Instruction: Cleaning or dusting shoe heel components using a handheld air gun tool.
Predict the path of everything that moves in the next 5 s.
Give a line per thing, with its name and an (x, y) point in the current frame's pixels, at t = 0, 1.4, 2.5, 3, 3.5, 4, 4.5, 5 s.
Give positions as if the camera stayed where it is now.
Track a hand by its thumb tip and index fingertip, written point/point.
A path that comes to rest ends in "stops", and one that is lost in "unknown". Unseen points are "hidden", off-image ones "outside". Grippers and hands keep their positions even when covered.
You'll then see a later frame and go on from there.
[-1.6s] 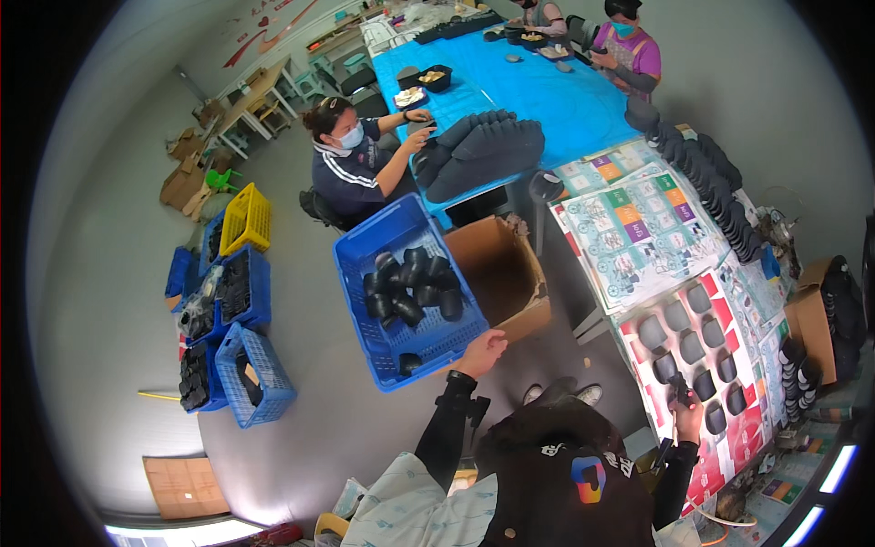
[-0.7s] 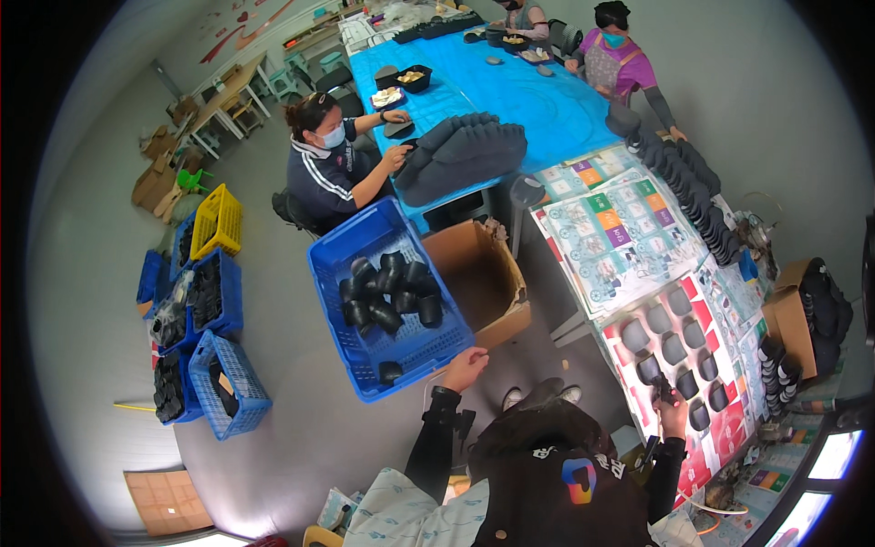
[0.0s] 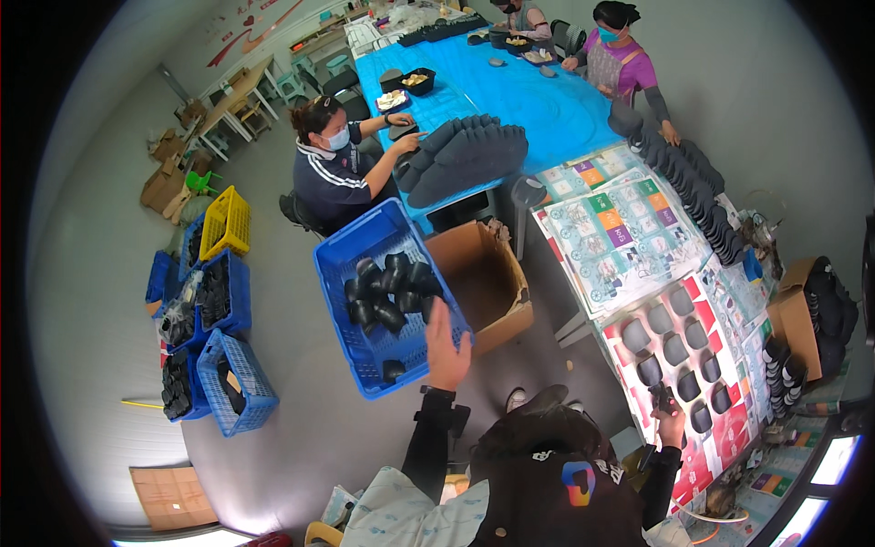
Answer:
black air spray gun with hoses: (662, 398) (710, 388) (656, 416) (654, 404) (660, 397) (656, 393) stops
left hand: (463, 333)/(448, 306) (680, 380)/(668, 393) (485, 407)/(476, 400) (486, 390)/(477, 382) (563, 369)/(529, 301) (561, 433)/(572, 376) (503, 393)/(512, 378) (488, 421)/(494, 381)
right hand: (657, 416)/(659, 399) (700, 403)/(705, 390) (647, 427)/(656, 412) (649, 417)/(655, 408) (654, 412)/(661, 399) (651, 407)/(657, 395) stops

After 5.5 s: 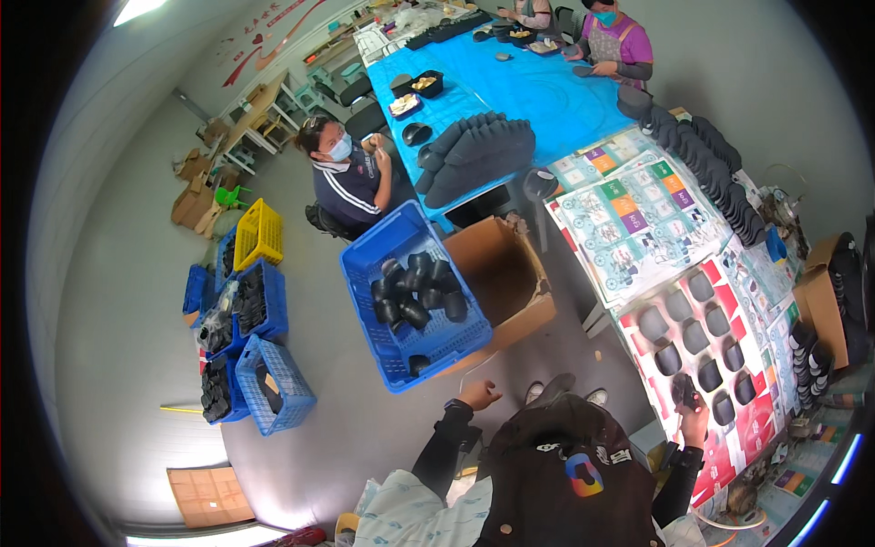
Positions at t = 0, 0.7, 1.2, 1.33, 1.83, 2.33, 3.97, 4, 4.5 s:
left hand: (501, 394)/(492, 386) (513, 380)/(505, 373) (513, 388)/(506, 381) (504, 395)/(499, 396) (509, 411)/(507, 416) (490, 407)/(489, 410) (475, 393)/(476, 392) (474, 394)/(476, 393) (470, 399)/(471, 399)
right hand: (682, 409)/(686, 391) (684, 410)/(684, 403) (684, 412)/(687, 394) (682, 409)/(685, 393) (674, 413)/(681, 406) (679, 404)/(685, 394) (674, 391)/(676, 384) (674, 390)/(676, 383) (671, 397)/(672, 391)

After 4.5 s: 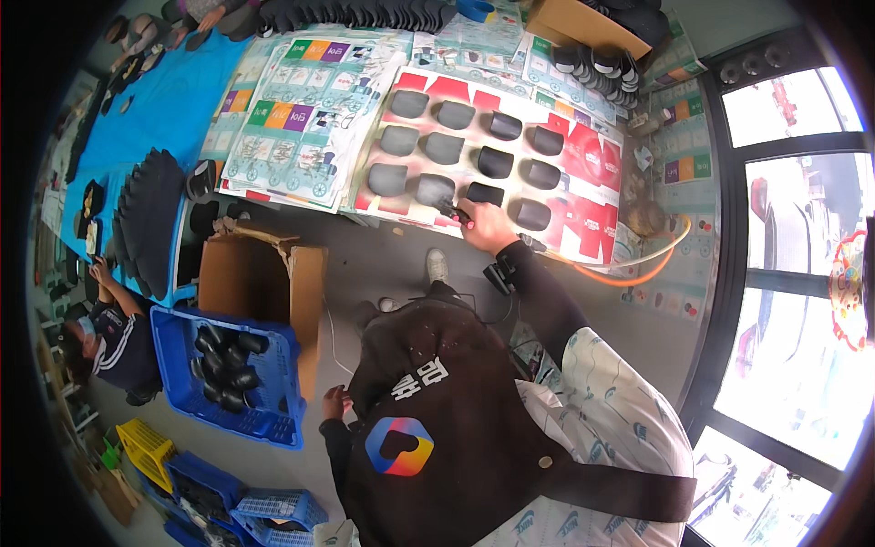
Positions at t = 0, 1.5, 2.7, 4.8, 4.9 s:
black air spray gun with hoses: (455, 212) (450, 164) (459, 161) (519, 210) (516, 206)
right hand: (466, 221)/(462, 213) (467, 171)/(455, 166) (476, 166)/(474, 172) (517, 215)/(520, 210) (518, 212)/(520, 206)

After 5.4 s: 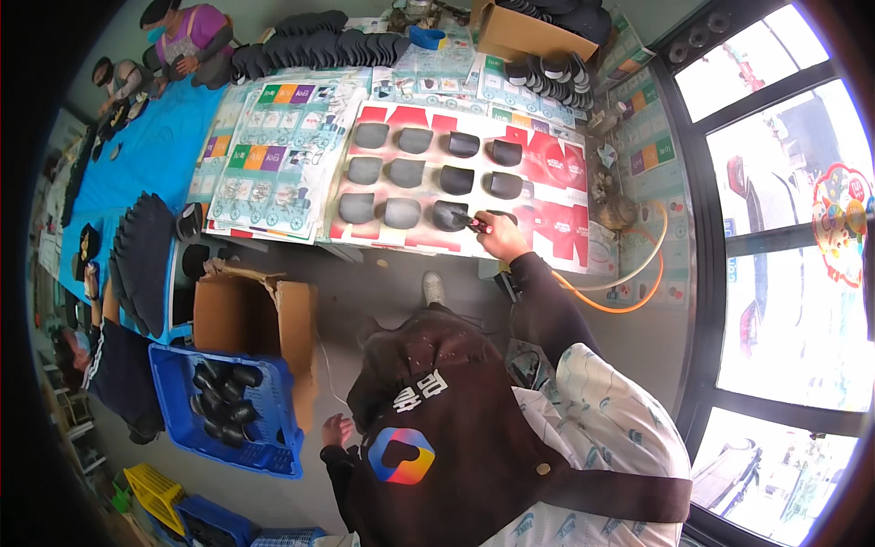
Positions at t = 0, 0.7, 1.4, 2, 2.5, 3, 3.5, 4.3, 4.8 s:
black air spray gun with hoses: (473, 223) (472, 233) (481, 232) (466, 185) (465, 182) (473, 182) (475, 185) (480, 190) (484, 188)
left hand: (342, 416)/(342, 410) (351, 422)/(353, 417) (357, 421)/(356, 419) (354, 410)/(354, 407) (346, 387)/(349, 388) (353, 390)/(353, 386) (350, 379)/(353, 382) (354, 381)/(358, 382) (358, 383)/(359, 382)
right hand: (481, 231)/(478, 224) (484, 236)/(475, 230) (495, 239)/(489, 232) (480, 191)/(469, 189) (475, 186)/(466, 182) (485, 183)/(481, 189) (488, 191)/(478, 189) (490, 196)/(484, 193) (494, 196)/(494, 197)

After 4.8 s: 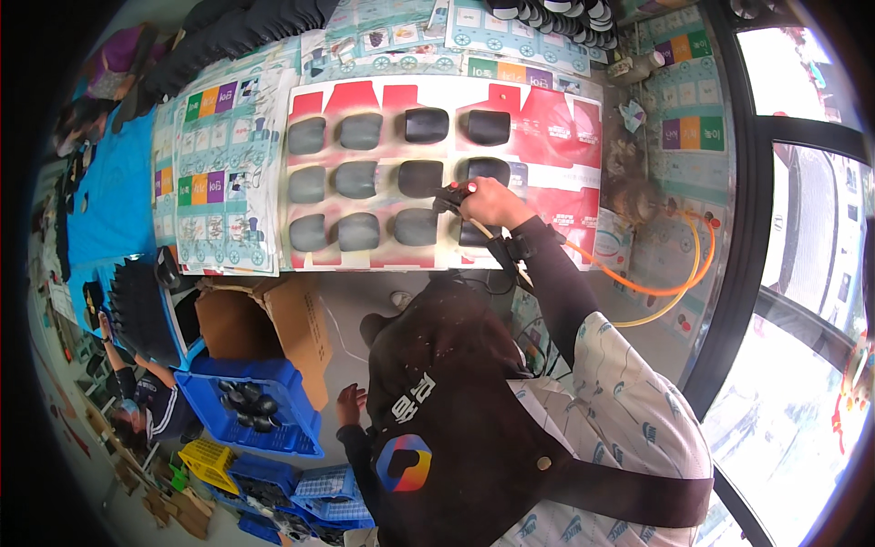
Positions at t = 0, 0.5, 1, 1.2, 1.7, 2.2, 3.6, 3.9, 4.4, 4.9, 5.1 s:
black air spray gun with hoses: (453, 198) (453, 199) (453, 208) (455, 203) (459, 205) (446, 216) (452, 215) (451, 203) (446, 195) (458, 192) (457, 194)
right hand: (464, 212)/(467, 207) (468, 212)/(474, 213) (469, 224)/(477, 225) (465, 222)/(476, 223) (467, 223)/(470, 217) (456, 234)/(458, 228) (463, 236)/(466, 226) (464, 212)/(457, 195) (454, 202)/(451, 190) (465, 200)/(461, 187) (465, 206)/(464, 192)

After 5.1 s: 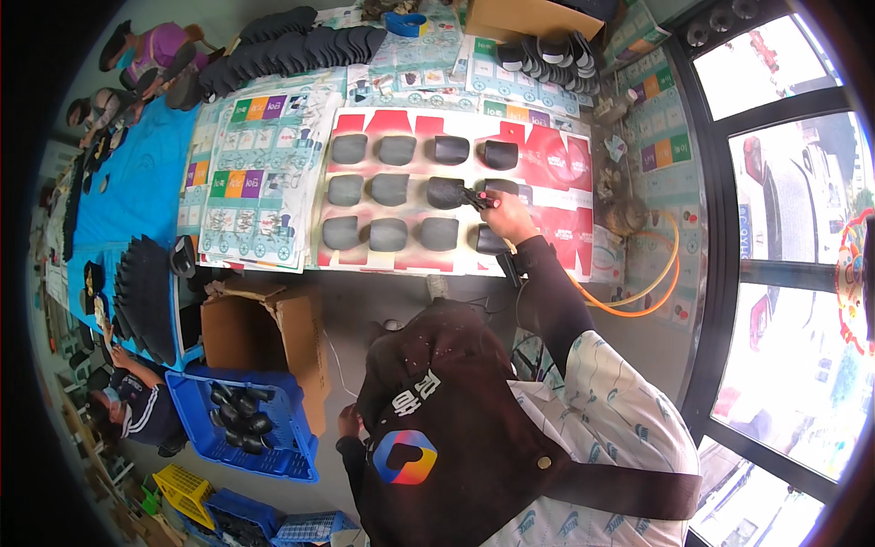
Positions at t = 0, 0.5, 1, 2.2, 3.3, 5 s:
black air spray gun with hoses: (479, 200) (480, 195) (483, 195) (475, 198) (460, 208) (454, 161)
right hand: (486, 208)/(484, 200) (489, 205)/(488, 192) (490, 201)/(487, 196) (486, 206)/(481, 198) (472, 212)/(467, 210) (467, 170)/(466, 171)

